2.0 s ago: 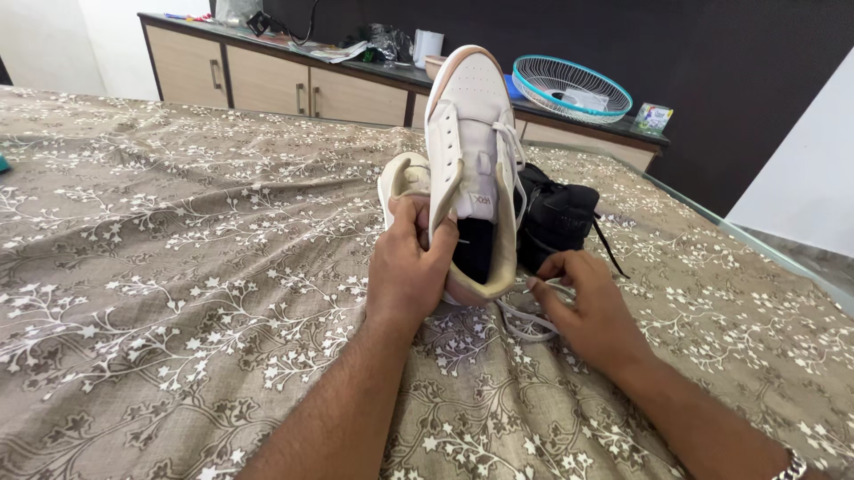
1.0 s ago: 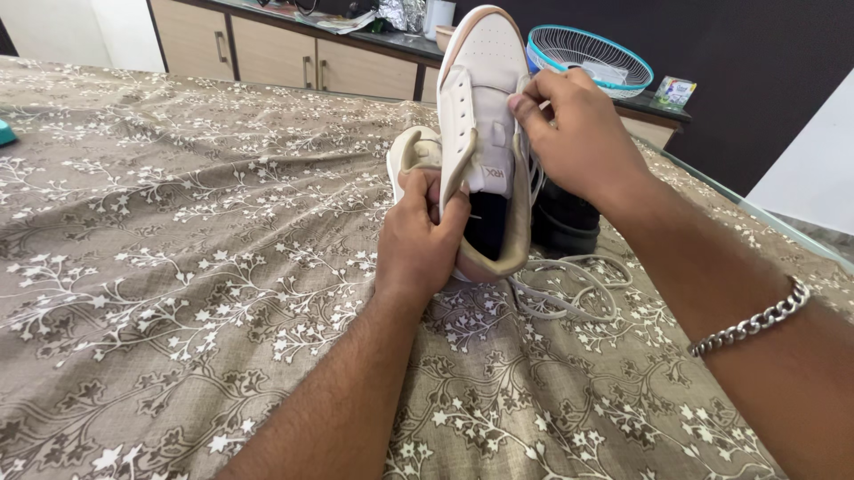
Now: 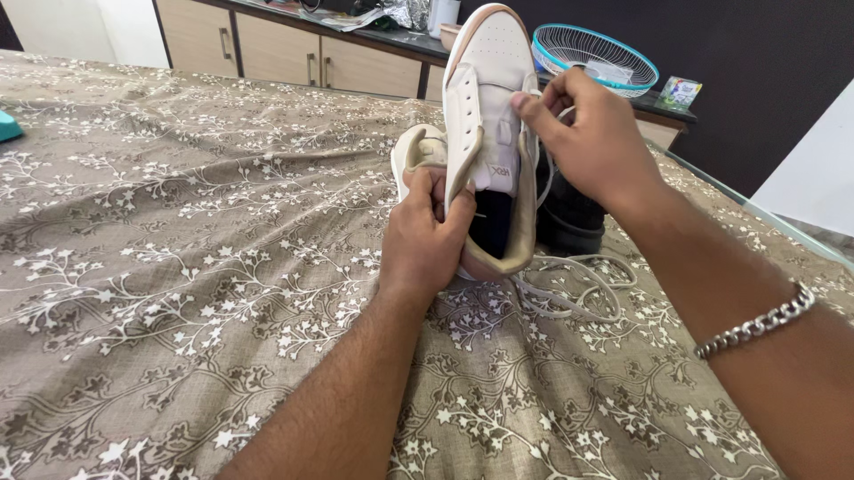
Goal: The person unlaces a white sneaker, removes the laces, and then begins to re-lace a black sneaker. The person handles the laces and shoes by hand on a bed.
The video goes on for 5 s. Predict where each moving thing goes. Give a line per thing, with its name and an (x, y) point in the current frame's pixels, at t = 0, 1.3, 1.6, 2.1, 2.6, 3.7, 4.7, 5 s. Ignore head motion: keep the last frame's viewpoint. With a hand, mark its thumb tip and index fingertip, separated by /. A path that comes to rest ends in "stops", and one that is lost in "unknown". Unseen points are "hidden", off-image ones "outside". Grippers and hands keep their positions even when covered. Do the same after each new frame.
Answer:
white shoelace: (554, 259) (550, 258) (551, 257) (558, 240) (548, 235) (542, 243) (550, 244) (539, 244)
right hand: (520, 105)/(546, 116) (518, 96)/(542, 116) (524, 105)/(542, 121) (542, 135)/(543, 135) (527, 93)/(546, 110) (549, 110)/(547, 129) (538, 135)/(535, 141) (550, 113)/(547, 128)

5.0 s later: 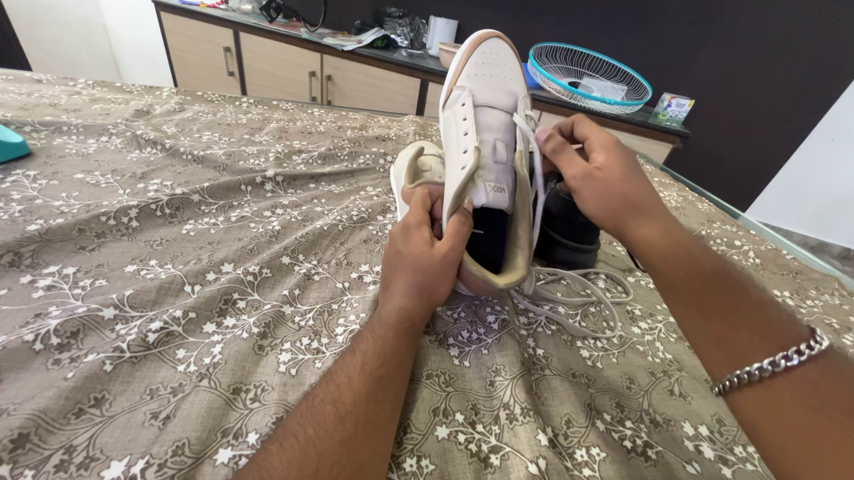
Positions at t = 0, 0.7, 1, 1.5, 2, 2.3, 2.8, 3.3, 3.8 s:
right hand: (545, 136)/(542, 149) (527, 128)/(527, 139) (537, 151)/(533, 158) (525, 109)/(530, 121) (535, 130)/(538, 133) (537, 159)/(536, 158) (523, 117)/(534, 126) (532, 131)/(535, 139) (536, 127)/(541, 134)

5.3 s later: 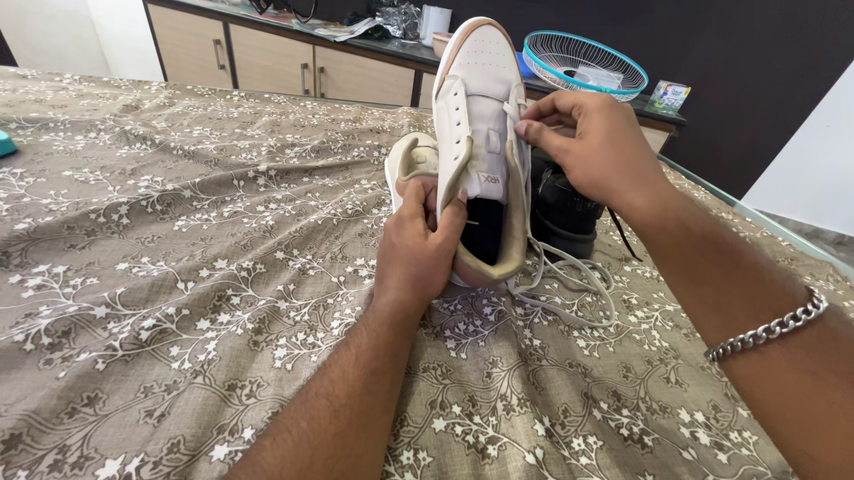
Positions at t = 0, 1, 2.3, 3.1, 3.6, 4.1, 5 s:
right hand: (520, 126)/(526, 123) (532, 130)/(531, 134) (528, 157)/(534, 165) (523, 125)/(527, 130) (527, 140)/(531, 142) (530, 142)/(529, 145) (523, 122)/(521, 121)

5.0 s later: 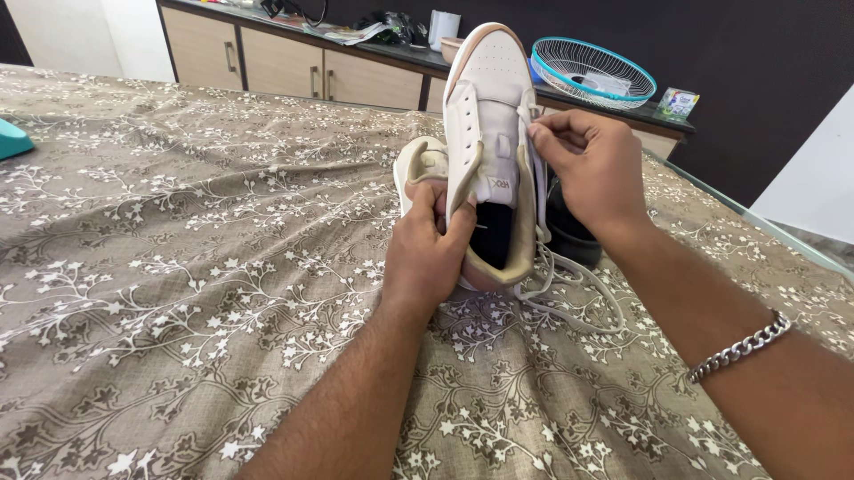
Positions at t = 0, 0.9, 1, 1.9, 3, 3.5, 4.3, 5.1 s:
right hand: (535, 129)/(533, 128) (559, 170)/(550, 180) (565, 178)/(568, 175) (564, 249)/(571, 257) (555, 243)/(562, 248) (532, 128)/(537, 130) (547, 138)/(546, 136) (547, 153)/(547, 161)

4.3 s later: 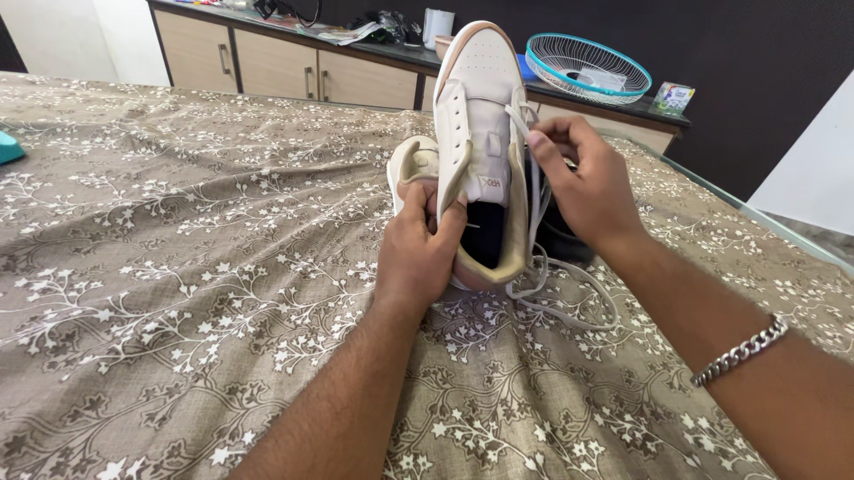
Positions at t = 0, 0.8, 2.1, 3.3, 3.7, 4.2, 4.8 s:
right hand: (537, 136)/(536, 134) (537, 151)/(538, 159) (534, 121)/(529, 122) (520, 127)/(520, 125) (534, 141)/(533, 145) (533, 137)/(534, 137) (527, 135)/(529, 142)

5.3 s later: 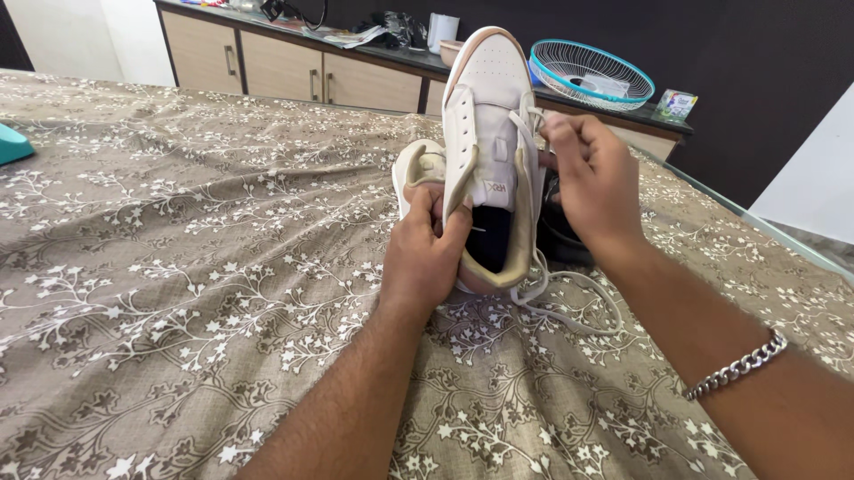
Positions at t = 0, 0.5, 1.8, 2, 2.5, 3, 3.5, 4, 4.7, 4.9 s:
right hand: (552, 122)/(542, 137) (538, 144)/(543, 152) (544, 164)/(549, 176) (546, 149)/(546, 162) (533, 140)/(541, 146) (548, 158)/(544, 167) (535, 143)/(541, 154) (557, 135)/(547, 146) (538, 152)/(541, 159) (542, 167)/(547, 174)

